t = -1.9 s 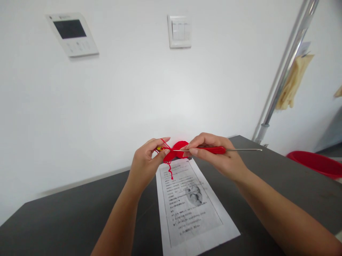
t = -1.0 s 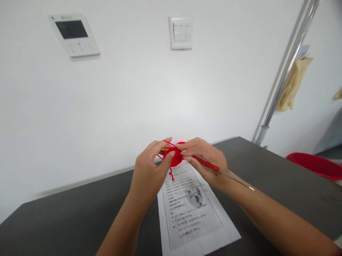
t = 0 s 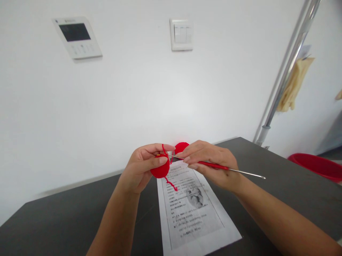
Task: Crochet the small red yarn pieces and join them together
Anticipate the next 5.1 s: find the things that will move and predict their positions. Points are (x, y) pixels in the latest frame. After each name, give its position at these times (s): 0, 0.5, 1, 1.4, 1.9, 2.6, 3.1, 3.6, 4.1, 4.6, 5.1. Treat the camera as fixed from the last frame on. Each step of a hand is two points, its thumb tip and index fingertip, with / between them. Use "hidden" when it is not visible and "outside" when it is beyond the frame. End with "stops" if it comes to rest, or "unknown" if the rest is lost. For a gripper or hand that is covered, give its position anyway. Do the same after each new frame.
red-handled crochet hook: (215, 166) (222, 166) (224, 171) (217, 161) (215, 156) (215, 168) (215, 156) (216, 150) (226, 152) (229, 165) (217, 175)
red crochet piece with yellow stitch marker: (160, 167) (160, 178) (158, 179) (161, 177) (160, 177) (169, 172) (172, 164) (174, 168) (176, 171) (177, 166) (178, 165)
left hand: (172, 159)/(174, 149) (173, 176)/(174, 167) (172, 177)/(173, 170) (174, 177)/(175, 170) (173, 173)/(177, 163) (180, 171)/(176, 164) (174, 156)/(174, 152) (177, 158)/(177, 151) (180, 161)/(179, 152) (174, 158)/(178, 156) (174, 158)/(182, 156)
right hand: (188, 168)/(182, 167) (198, 177)/(192, 179) (200, 180)/(190, 183) (196, 172)/(192, 173) (197, 166)/(195, 165) (190, 170)/(184, 172) (193, 159)/(187, 159) (198, 155)/(195, 154) (205, 159)/(203, 164) (198, 162)/(196, 170) (190, 169)/(185, 173)

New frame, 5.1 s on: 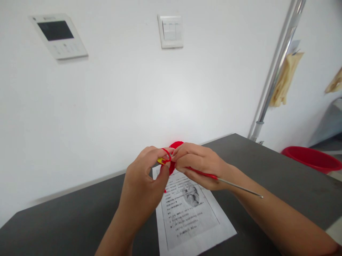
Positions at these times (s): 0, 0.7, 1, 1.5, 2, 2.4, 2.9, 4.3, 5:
red-handled crochet hook: (207, 175) (199, 177) (196, 174) (208, 150) (203, 167) (204, 165) (198, 167) (204, 167) (207, 166)
red crochet piece with yellow stitch marker: (170, 166) (171, 165) (168, 158) (165, 158) (166, 172) (166, 168) (169, 159) (143, 173) (140, 179)
left hand: (166, 160)/(173, 157) (175, 153)/(170, 143) (167, 151)/(163, 140) (165, 152)/(165, 147) (171, 164)/(171, 154) (164, 152)/(164, 147) (170, 150)/(161, 136) (152, 162)/(161, 143) (152, 171)/(169, 153)
right hand: (181, 170)/(176, 175) (178, 167)/(174, 158) (175, 164)/(170, 163) (183, 152)/(182, 156) (179, 170)/(170, 167) (177, 164)/(171, 165) (175, 161)/(169, 159) (178, 170)/(171, 168) (187, 174)/(179, 172)

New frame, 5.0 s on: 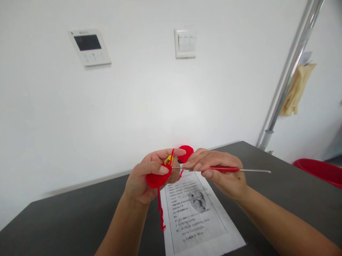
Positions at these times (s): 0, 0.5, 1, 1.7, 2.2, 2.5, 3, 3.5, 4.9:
red-handled crochet hook: (223, 169) (225, 167) (216, 162) (229, 170) (228, 171) (230, 172) (227, 161) (232, 165) (210, 181)
red crochet piece with yellow stitch marker: (159, 177) (161, 179) (163, 185) (181, 175) (183, 176) (182, 174) (178, 177) (180, 177) (185, 165)
left hand: (169, 171)/(185, 155) (170, 175)/(185, 160) (175, 177)/(178, 164) (182, 160)/(182, 157) (177, 163)/(183, 150) (183, 164)/(182, 152) (180, 167)/(181, 163) (179, 166)/(181, 161) (186, 154)/(181, 144)
right hand: (203, 175)/(196, 173) (202, 174)/(195, 171) (204, 169)/(199, 167) (199, 171)/(197, 171) (198, 172)/(195, 173) (198, 170)/(195, 172) (204, 170)/(203, 171) (205, 171)/(203, 176) (191, 169)/(188, 166)

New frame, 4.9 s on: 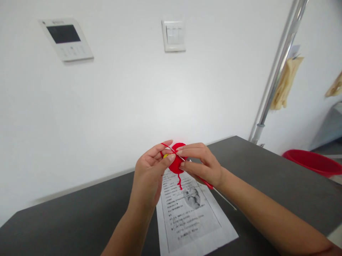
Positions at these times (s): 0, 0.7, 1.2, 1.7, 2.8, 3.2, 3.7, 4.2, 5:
red-handled crochet hook: (201, 178) (208, 155) (205, 168) (198, 173) (213, 170) (220, 164) (215, 174) (211, 160) (212, 162)
red crochet piece with yellow stitch marker: (176, 164) (167, 158) (171, 171) (170, 161) (150, 178) (154, 182) (162, 175) (169, 170) (169, 172)
left hand: (177, 152)/(171, 142) (164, 151)/(168, 142) (173, 162)/(176, 153) (167, 154)/(168, 143) (163, 170)/(170, 158) (166, 180)/(174, 169) (176, 170)/(167, 167) (171, 157)/(172, 154) (172, 163)/(170, 151)
right hand: (182, 167)/(178, 165) (182, 156)/(181, 158) (180, 168)/(175, 169) (177, 162)/(173, 161) (183, 175)/(179, 175) (194, 179)/(191, 178) (184, 175)/(180, 176) (185, 163)/(182, 162) (188, 164)/(186, 162)

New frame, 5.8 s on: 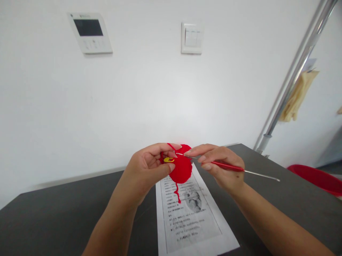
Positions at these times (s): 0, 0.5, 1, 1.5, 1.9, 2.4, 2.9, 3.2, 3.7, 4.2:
red-handled crochet hook: (229, 167) (229, 166) (227, 163) (232, 160) (238, 169) (222, 180) (208, 181) (202, 176) (215, 154) (217, 154)
red crochet piece with yellow stitch marker: (180, 170) (180, 171) (179, 174) (179, 181) (180, 180) (179, 172) (182, 165) (178, 159) (176, 158) (179, 169)
left hand: (181, 166)/(181, 149) (180, 165)/(181, 149) (181, 161)/(183, 151) (182, 171)/(184, 160) (184, 170)/(186, 160) (181, 161)/(181, 153) (189, 156)/(184, 148) (181, 151)/(176, 140) (174, 152)/(178, 145) (183, 161)/(184, 153)
right hand: (201, 167)/(199, 164) (201, 167)/(200, 165) (202, 167)/(202, 162) (209, 168)/(207, 171) (203, 172)/(205, 177) (192, 173)/(186, 174) (186, 170)/(184, 158) (183, 164)/(180, 161) (191, 153)/(190, 157) (194, 157)/(193, 157)

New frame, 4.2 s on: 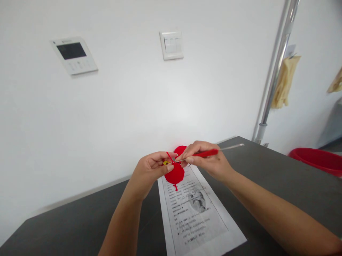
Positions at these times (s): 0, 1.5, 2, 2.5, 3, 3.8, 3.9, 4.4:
red-handled crochet hook: (207, 153) (204, 179) (213, 170) (217, 165) (219, 177) (214, 157) (215, 156) (221, 161)
red crochet piece with yellow stitch marker: (174, 173) (167, 178) (160, 179) (153, 182) (172, 180) (172, 180) (171, 180) (174, 178)
left hand: (177, 164)/(178, 156) (174, 170)/(180, 158) (171, 169)/(175, 154) (164, 175)/(174, 164) (180, 177)/(175, 163) (175, 168)/(174, 161) (176, 169)/(176, 162) (174, 167)/(177, 164)
right hand: (186, 159)/(186, 159) (178, 176)/(175, 175) (183, 173)/(180, 173) (191, 175)/(188, 175) (189, 178)/(182, 180) (193, 165)/(191, 166) (195, 166)/(193, 167) (193, 171)/(194, 175)

